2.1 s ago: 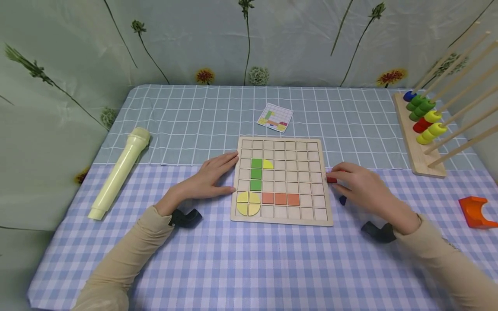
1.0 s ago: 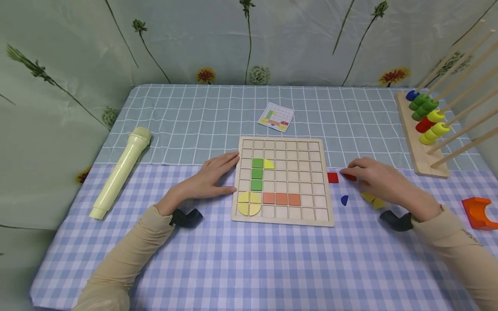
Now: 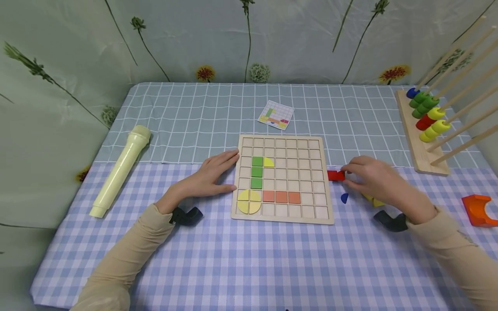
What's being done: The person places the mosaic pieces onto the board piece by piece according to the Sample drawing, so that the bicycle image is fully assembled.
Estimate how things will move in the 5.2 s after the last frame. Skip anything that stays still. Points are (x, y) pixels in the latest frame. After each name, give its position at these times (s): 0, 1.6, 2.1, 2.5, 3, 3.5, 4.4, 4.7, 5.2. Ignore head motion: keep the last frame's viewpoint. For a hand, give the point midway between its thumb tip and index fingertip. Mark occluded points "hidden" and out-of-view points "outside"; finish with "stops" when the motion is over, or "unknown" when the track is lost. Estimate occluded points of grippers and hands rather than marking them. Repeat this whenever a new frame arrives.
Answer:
red quarter-circle tile: (341, 175) (306, 187) stops
red square tile: (332, 175) (332, 175) (332, 175) (332, 175) (333, 176) (335, 177) (324, 185) (320, 186) (319, 186)
right hand: (343, 180) (307, 189) (322, 181) (335, 174) (333, 175) (335, 179) (324, 188) stops

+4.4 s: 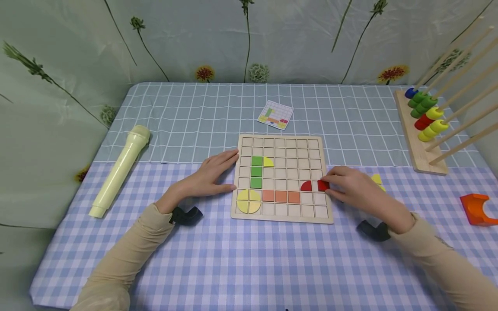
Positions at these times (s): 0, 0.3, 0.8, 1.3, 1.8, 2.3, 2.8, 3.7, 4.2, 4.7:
yellow quarter-circle tile: (377, 179) (377, 179) (377, 179) (377, 179) (377, 179) (375, 180) (370, 178) (323, 194) (309, 199) (307, 199)
right hand: (323, 188) (318, 188) (320, 186) (350, 184) (372, 183) (375, 182) (372, 182) (321, 196) (309, 201) (305, 202)

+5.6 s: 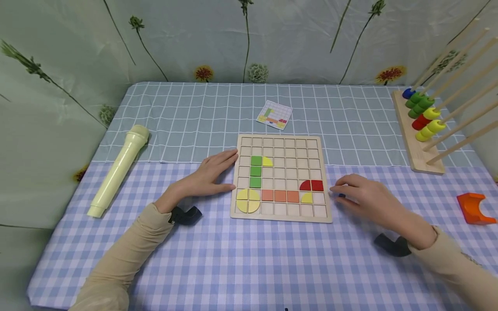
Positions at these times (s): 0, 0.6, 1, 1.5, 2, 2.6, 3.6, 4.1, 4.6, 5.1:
yellow quarter-circle tile: (375, 188) (375, 188) (372, 188) (373, 188) (361, 188) (328, 196) (318, 198) stops
right hand: (334, 198) (366, 189) (372, 190) (372, 191) (363, 189) (331, 195) (320, 200) (330, 199) (356, 192) (363, 194)

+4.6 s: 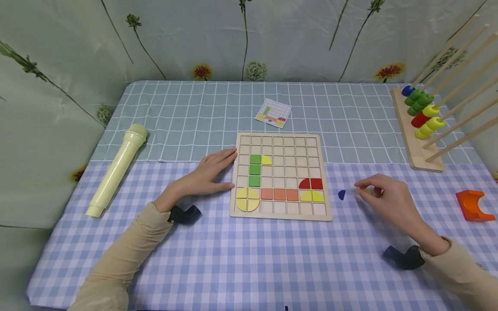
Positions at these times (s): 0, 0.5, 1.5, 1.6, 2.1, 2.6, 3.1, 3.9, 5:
yellow quarter-circle tile: (364, 190) (363, 189) (343, 196) (339, 199) (309, 214) (307, 218) (308, 213) (308, 207) (308, 207)
right hand: (356, 191) (362, 192) (343, 199) (338, 202) (307, 214) (305, 219) (303, 217) (319, 209) (375, 204)

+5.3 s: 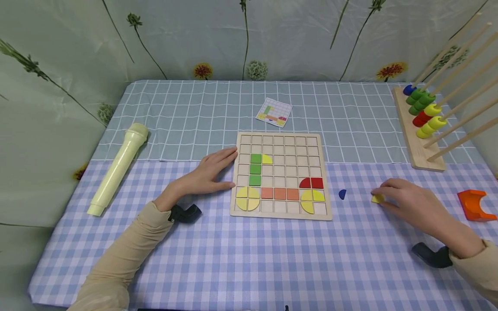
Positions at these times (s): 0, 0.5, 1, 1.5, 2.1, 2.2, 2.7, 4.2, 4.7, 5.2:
yellow quarter-circle tile: (377, 199) (382, 195) (363, 197) (336, 208) (319, 207) (319, 207) (319, 207) (319, 207) (319, 207) hidden
small blue semicircle tile: (342, 194) (342, 194) (342, 194) (342, 194) hidden hidden hidden (339, 189) (319, 194) (291, 204)
right hand: (377, 204) (380, 197) (362, 195) (335, 207) (322, 208) (322, 208) (325, 208) (340, 194) (319, 199) (290, 206)

